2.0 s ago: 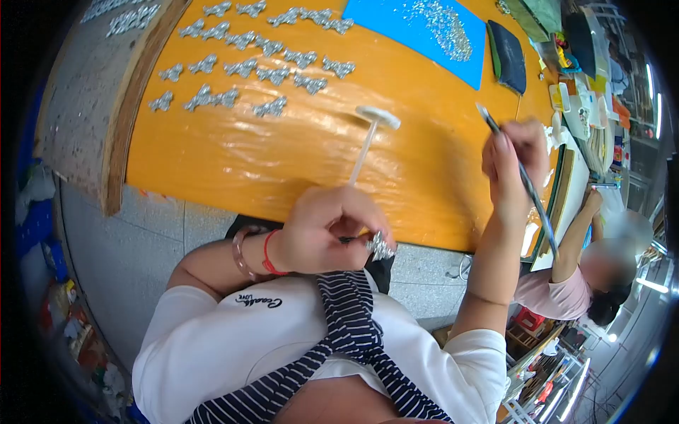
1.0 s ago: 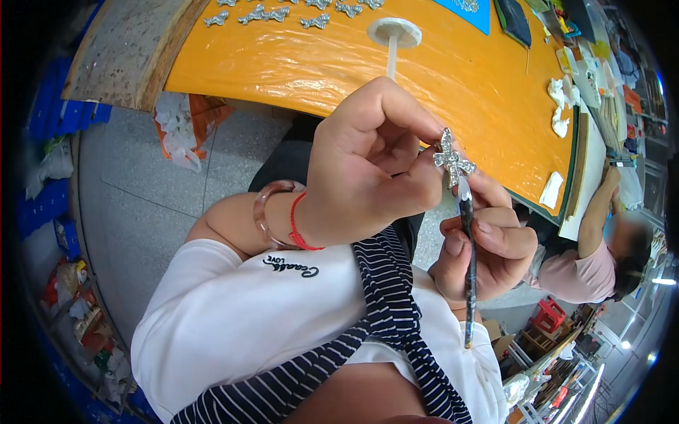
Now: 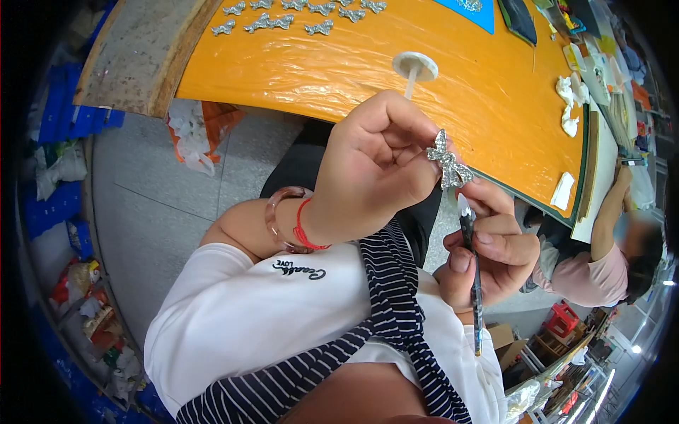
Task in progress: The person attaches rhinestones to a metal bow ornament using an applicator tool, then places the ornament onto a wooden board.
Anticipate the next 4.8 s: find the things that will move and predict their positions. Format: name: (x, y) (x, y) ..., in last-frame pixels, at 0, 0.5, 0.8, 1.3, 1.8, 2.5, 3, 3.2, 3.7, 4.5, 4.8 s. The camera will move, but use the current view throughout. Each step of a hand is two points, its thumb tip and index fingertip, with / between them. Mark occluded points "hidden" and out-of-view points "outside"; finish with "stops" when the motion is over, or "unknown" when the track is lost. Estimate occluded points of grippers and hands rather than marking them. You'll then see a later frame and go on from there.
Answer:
silver rhinestone bow ornament: (448, 162) (452, 171) (453, 173) (456, 181) (458, 188) (458, 188) (463, 197) stops
black applicator pen with white tip: (473, 271) (477, 279) (477, 279) (497, 278) (476, 277) (480, 282) (507, 270) (503, 271) stops
white stick with round disc end: (410, 89) (427, 99) (426, 100) (419, 102) (403, 103) (399, 100) (421, 115) (422, 116) (424, 117) stops
left hand: (420, 161)/(423, 135) (425, 165)/(435, 143) (431, 167)/(434, 147) (433, 180)/(440, 156) (430, 186)/(440, 167) (427, 186)/(440, 166) (438, 186)/(453, 173) (439, 187)/(456, 173) (438, 188)/(453, 175) stops
right hand: (444, 246)/(483, 238) (446, 253)/(486, 246) (446, 256)/(486, 247) (477, 260)/(513, 248) (444, 250)/(478, 247) (453, 259)/(491, 252) (507, 267)/(522, 247) (497, 261)/(513, 245) (493, 258)/(507, 246) (502, 263)/(513, 239) (504, 259)/(511, 241)

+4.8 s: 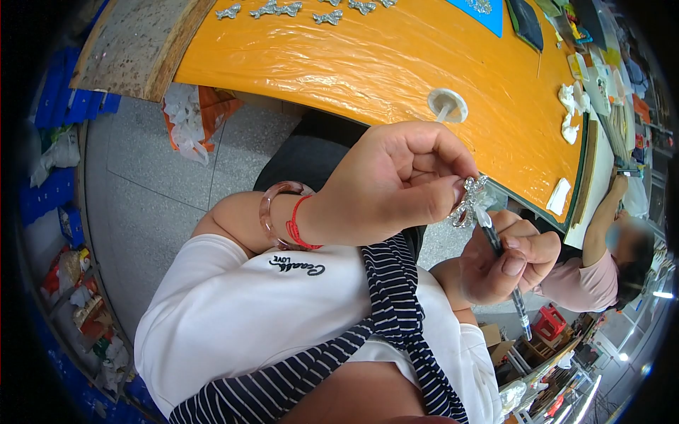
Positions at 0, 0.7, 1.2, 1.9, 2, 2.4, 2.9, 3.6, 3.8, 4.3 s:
silver rhinestone bow ornament: (470, 200) (467, 197) (466, 205) (343, 159) (223, 68) outside outside outside stops
black applicator pen with white tip: (507, 270) (512, 277) (540, 241) (508, 116) (493, 103) (488, 102) (487, 97) stops
white stick with round disc end: (441, 117) (432, 113) (442, 123) (434, 109) (426, 106) (414, 104) stops
left hand: (448, 189)/(460, 175) (445, 186)/(462, 176) (451, 190)/(467, 181) (312, 142)/(327, 123) (205, 71)/(212, 51) outside outside outside outside outside
right hand: (510, 262)/(516, 245) (526, 277)/(523, 251) (479, 192)/(472, 162) (455, 79)/(449, 60) (449, 74)/(442, 58) (433, 74)/(427, 59) stops

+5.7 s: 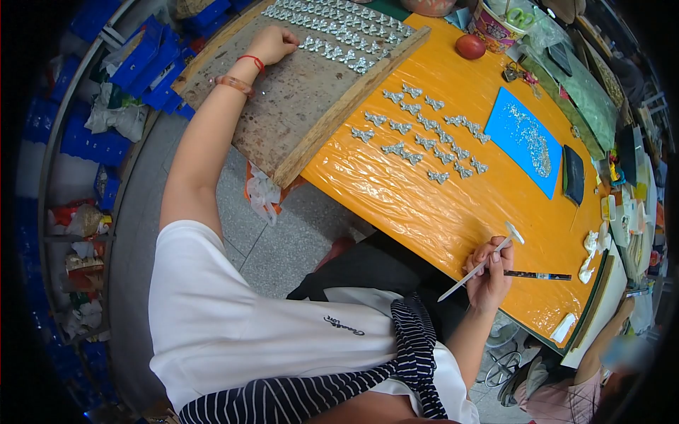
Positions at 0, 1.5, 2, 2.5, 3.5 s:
black applicator pen with white tip: (526, 275) (530, 277) (523, 272) (526, 273) (503, 270)
white stick with round disc end: (477, 268) (480, 267) (485, 274) (486, 281) (495, 263)
left hand: (294, 45)/(294, 42) (309, 42)/(313, 36) (415, 263)/(424, 257) (462, 318)/(453, 320) (471, 306)/(465, 313)
right hand: (496, 253)/(497, 241) (494, 256)/(494, 242) (496, 263)/(495, 250) (503, 271)/(501, 258) (495, 275)/(488, 268)

